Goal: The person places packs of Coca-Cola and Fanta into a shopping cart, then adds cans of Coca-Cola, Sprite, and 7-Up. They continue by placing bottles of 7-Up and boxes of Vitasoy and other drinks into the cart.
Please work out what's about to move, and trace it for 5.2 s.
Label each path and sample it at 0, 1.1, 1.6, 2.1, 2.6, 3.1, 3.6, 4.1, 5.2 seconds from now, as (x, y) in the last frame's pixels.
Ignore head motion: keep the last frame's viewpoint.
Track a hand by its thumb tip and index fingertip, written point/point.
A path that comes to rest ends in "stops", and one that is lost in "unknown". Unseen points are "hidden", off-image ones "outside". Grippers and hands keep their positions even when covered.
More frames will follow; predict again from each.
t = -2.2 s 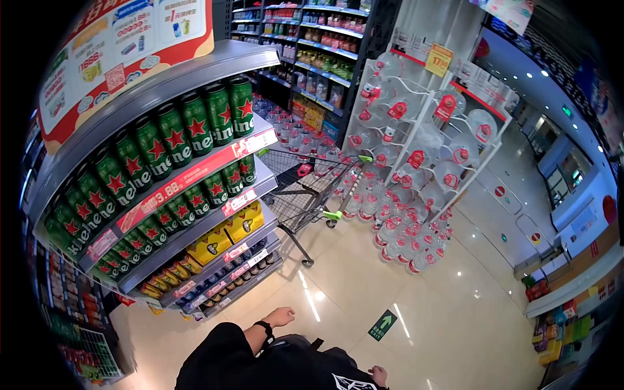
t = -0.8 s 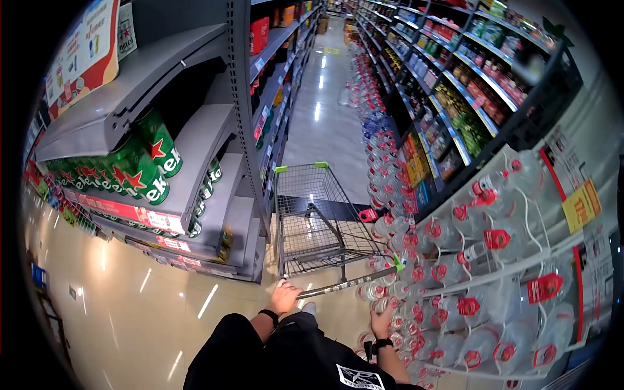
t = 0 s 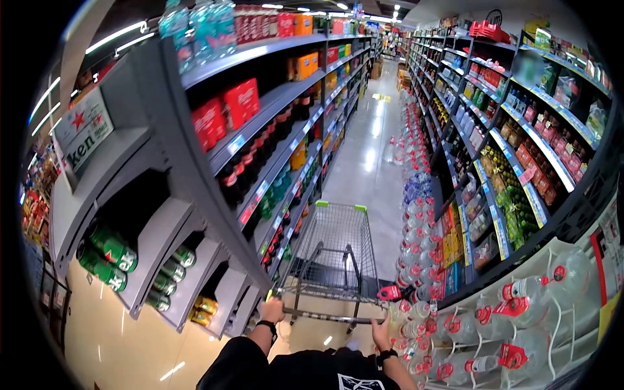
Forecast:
shopping cart with green corners: (333, 255) (336, 184) (347, 167) (353, 156) (357, 158) (350, 166) (356, 152) (356, 152) (340, 168)
red Coca-Cola multipack: (241, 101) (241, 101) (241, 101) (245, 100) (231, 109) (253, 93) (265, 90) (301, 144) (366, 175)
left hand: (281, 309)/(281, 306) (315, 219)/(313, 216) (243, 108)/(227, 104) (232, 87)/(218, 95) (217, 97)/(208, 100) (244, 80)/(240, 88) (269, 93)/(267, 103) (312, 140)/(302, 148) (342, 184)/(339, 187)
right hand: (372, 316)/(390, 305) (367, 236)/(371, 234) (361, 220)/(363, 220) (358, 210)/(362, 214) (358, 210)/(362, 216) (358, 215)/(363, 218) (314, 142)/(302, 145) (303, 133)/(288, 139) (372, 161)/(377, 161)

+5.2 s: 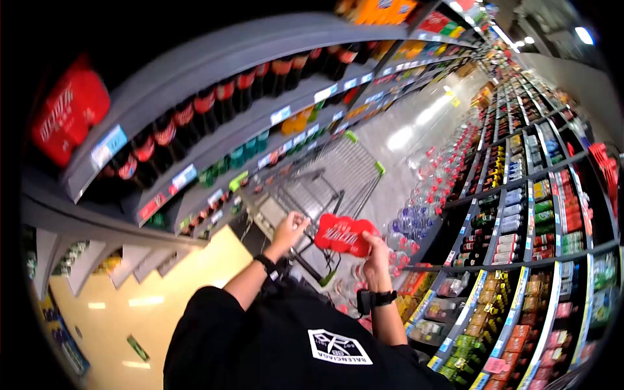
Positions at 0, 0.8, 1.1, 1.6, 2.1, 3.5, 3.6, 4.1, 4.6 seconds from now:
shopping cart with green corners: (322, 193) (323, 177) (318, 173) (322, 174) (322, 178) (357, 178) (357, 176) (352, 167) (354, 162)
red Coca-Cola multipack: (344, 235) (312, 193) (297, 186) (308, 180) stops
left hand: (306, 220)/(301, 218) (279, 220)/(280, 213) (279, 216)/(282, 210) (278, 213)/(281, 209) (283, 211)/(285, 207) (316, 233)/(284, 221) (315, 231)/(286, 219) (308, 219)/(293, 222) (310, 217)/(294, 220)
right hand: (365, 229)/(370, 235) (313, 189)/(314, 190) (301, 188)/(302, 192) (314, 206)/(312, 204) (366, 284)/(364, 287) (412, 231)/(410, 229) (409, 217)/(407, 213) (408, 42)/(408, 29) (384, 4)/(386, 1)

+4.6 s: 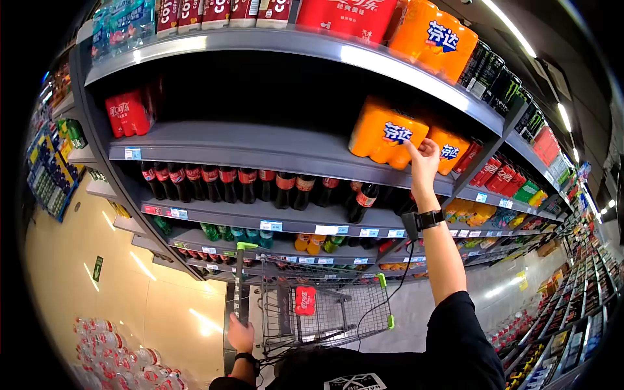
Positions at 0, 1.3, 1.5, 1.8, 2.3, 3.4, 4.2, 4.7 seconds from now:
shopping cart with green corners: (322, 310) (318, 312) (315, 313) (305, 304) (304, 302) (298, 300) (296, 305) (301, 301)
orange Fanta multipack: (388, 135) (394, 168) (392, 241) (340, 308) (313, 331) (313, 333) (318, 335) (320, 328)
right hand: (408, 139)/(421, 136) (425, 172)/(433, 162) (414, 238)/(413, 222) (335, 313)/(347, 305) (307, 327)/(315, 320) (308, 328)/(309, 321) (306, 316)/(314, 319) (320, 344)/(319, 344)

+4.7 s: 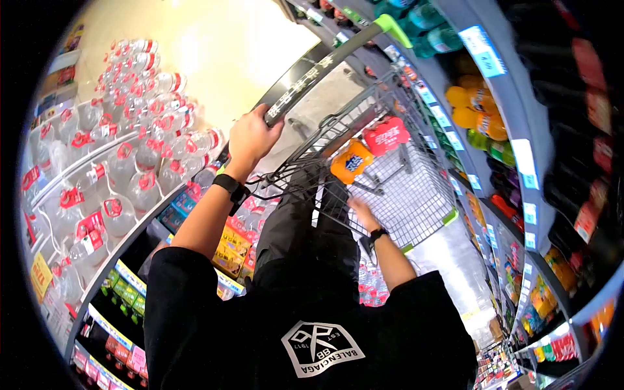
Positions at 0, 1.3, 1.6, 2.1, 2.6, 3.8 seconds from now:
shopping cart with green corners: (385, 166) (387, 177) (394, 180) (399, 192) (407, 202) (430, 241)
red Coca-Cola can: hidden (576, 342) (576, 342) (576, 342) (576, 342) (550, 378)
left hand: (283, 113)/(269, 115) (303, 149)/(304, 146) (301, 190)/(288, 164) (315, 224)/(294, 199) (336, 238)/(316, 218) (415, 328)/(419, 329)
right hand: (347, 199)/(346, 194) (360, 296)/(359, 291) (334, 307)/(332, 304) (363, 297)/(361, 294) (501, 355)/(509, 352) (547, 382)/(554, 378)

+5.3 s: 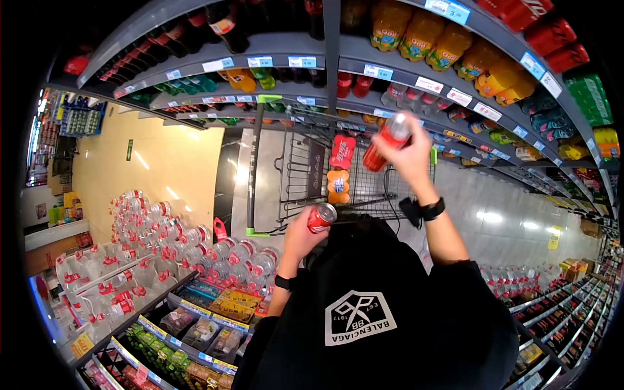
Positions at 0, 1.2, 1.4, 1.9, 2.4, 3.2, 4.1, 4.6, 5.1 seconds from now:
red Coca-Cola can: (321, 217) (348, 219) (349, 199) (358, 154) stops
red Coca-Cola can: (387, 141) (362, 145) stops
red Coca-Cola can: (528, 8) (528, 8) (528, 8) (528, 8) (528, 8) (533, 6) (330, 183) (309, 197) (315, 228)
red Coca-Cola can: outside outside outside outside outside outside outside outside (428, 116)
left hand: (327, 227)/(317, 205) (357, 223)/(344, 212) (351, 214)/(339, 199) (336, 234)/(331, 227) (333, 231)/(325, 220) (335, 206)/(330, 190) (356, 201)/(337, 169) (329, 216)/(311, 190) (313, 242)/(309, 219)
right hand: (375, 137)/(394, 114) (346, 212)/(344, 210) (349, 194)/(351, 183) (356, 155)/(362, 147) (378, 210)/(380, 209) unknown

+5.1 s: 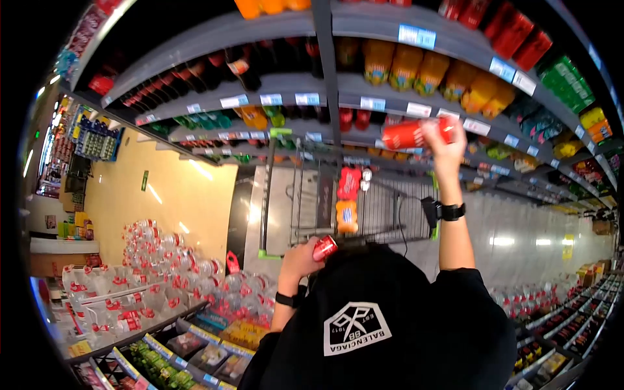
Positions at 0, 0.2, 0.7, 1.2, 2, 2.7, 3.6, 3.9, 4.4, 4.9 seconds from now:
shopping cart with green corners: (359, 203) (359, 203) (359, 203) (359, 203) (359, 203) (359, 203) (363, 218) (377, 225) (429, 244) (429, 244)
red Coca-Cola can: (324, 249) (329, 268) (337, 301) (345, 286) (373, 218) (376, 212) stops
red Coca-Cola can: (414, 134) (382, 203) (370, 201) stops
left hand: (322, 261)/(317, 239) (329, 274)/(323, 257) (343, 294)/(333, 288) (355, 279)/(342, 267) (352, 265)/(347, 257) (325, 276)/(319, 267) (284, 251)/(276, 240) (295, 253)/(290, 246) (365, 261)/(353, 240) (425, 267)/(428, 250)
right hand: (425, 125)/(439, 117) (379, 197)/(393, 188) (364, 195)/(375, 193) (351, 230)/(349, 232) (370, 206)/(380, 204) (370, 241)/(371, 241) (408, 301)/(409, 299) (412, 301)/(415, 296) (429, 312)/(430, 309) (457, 282)/(459, 275)

